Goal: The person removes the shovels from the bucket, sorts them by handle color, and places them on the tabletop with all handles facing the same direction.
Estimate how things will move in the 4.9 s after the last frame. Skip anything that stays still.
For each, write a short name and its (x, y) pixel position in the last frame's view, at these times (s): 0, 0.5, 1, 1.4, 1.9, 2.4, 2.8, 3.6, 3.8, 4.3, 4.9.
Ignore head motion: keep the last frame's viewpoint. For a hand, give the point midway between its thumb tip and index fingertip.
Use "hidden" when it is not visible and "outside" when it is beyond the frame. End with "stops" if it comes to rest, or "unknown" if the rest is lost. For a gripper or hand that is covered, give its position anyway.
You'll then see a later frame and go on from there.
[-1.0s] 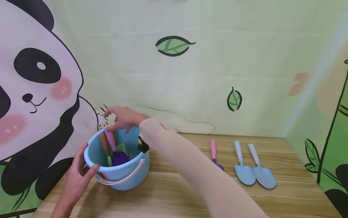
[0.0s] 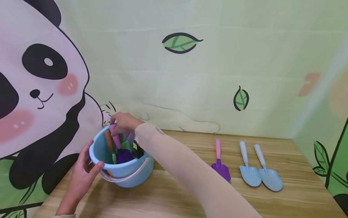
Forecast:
purple shovel with pink handle: (120, 148) (120, 149) (120, 149) (122, 143) (122, 141) (122, 140) (122, 136) (124, 129) (124, 128) (128, 119) (136, 109)
right hand: (115, 129) (116, 131) (117, 131) (119, 126) (118, 124) (119, 123) (119, 118) (121, 107) (122, 106) (127, 98) (138, 88)

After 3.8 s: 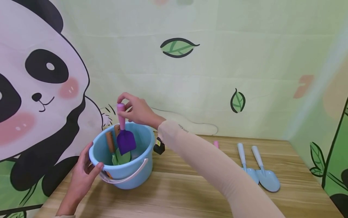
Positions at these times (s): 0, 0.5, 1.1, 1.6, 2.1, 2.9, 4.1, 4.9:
purple shovel with pink handle: (123, 130) (127, 121) (135, 111) (152, 104) (171, 101) (189, 106) (202, 123) (202, 140)
right hand: (121, 109) (127, 100) (137, 91) (155, 83) (173, 81) (189, 88) (200, 103) (198, 119)

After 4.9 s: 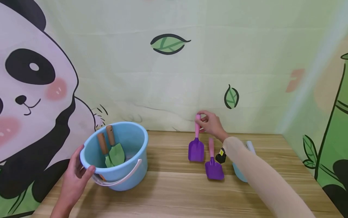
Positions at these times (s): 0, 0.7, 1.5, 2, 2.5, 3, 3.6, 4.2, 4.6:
purple shovel with pink handle: (197, 138) (196, 146) (197, 155) (197, 156) stops
right hand: (192, 117) (192, 124) (193, 132) stops

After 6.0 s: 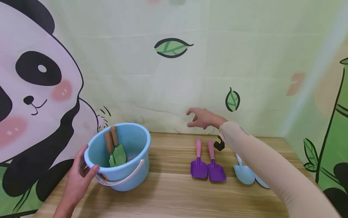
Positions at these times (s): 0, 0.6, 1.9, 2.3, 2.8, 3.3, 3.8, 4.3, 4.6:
right hand: (184, 119) (175, 111) (147, 108) (137, 110) (127, 114) (118, 122) (115, 127) (114, 129) (113, 130)

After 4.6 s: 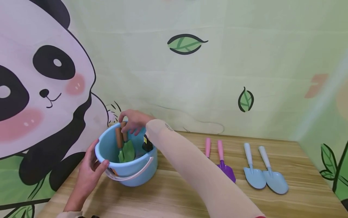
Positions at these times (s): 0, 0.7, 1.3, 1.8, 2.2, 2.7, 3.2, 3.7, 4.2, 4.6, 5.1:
pointed green shovel with wooden handle: (127, 142) (127, 142) (127, 142) (132, 140) (134, 138) (136, 135) (135, 131) (133, 121) (136, 110) (148, 104) (166, 101)
right hand: (123, 126) (125, 126) (125, 126) (128, 124) (131, 122) (132, 119) (132, 114) (131, 104) (136, 92) (148, 83) (164, 81)

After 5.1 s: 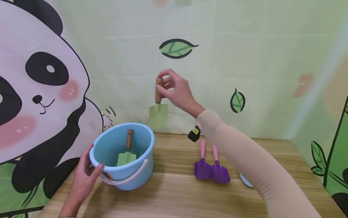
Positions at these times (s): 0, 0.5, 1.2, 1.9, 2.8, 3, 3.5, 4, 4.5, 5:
pointed green shovel with wooden handle: (158, 104) (174, 107) (181, 113) (183, 124) (183, 144) (182, 146) (182, 152) (183, 153) (183, 154) (183, 157)
right hand: (157, 85) (172, 89) (178, 95) (181, 106) (180, 124) (180, 126) (180, 131) (181, 133) (181, 134) (181, 136)

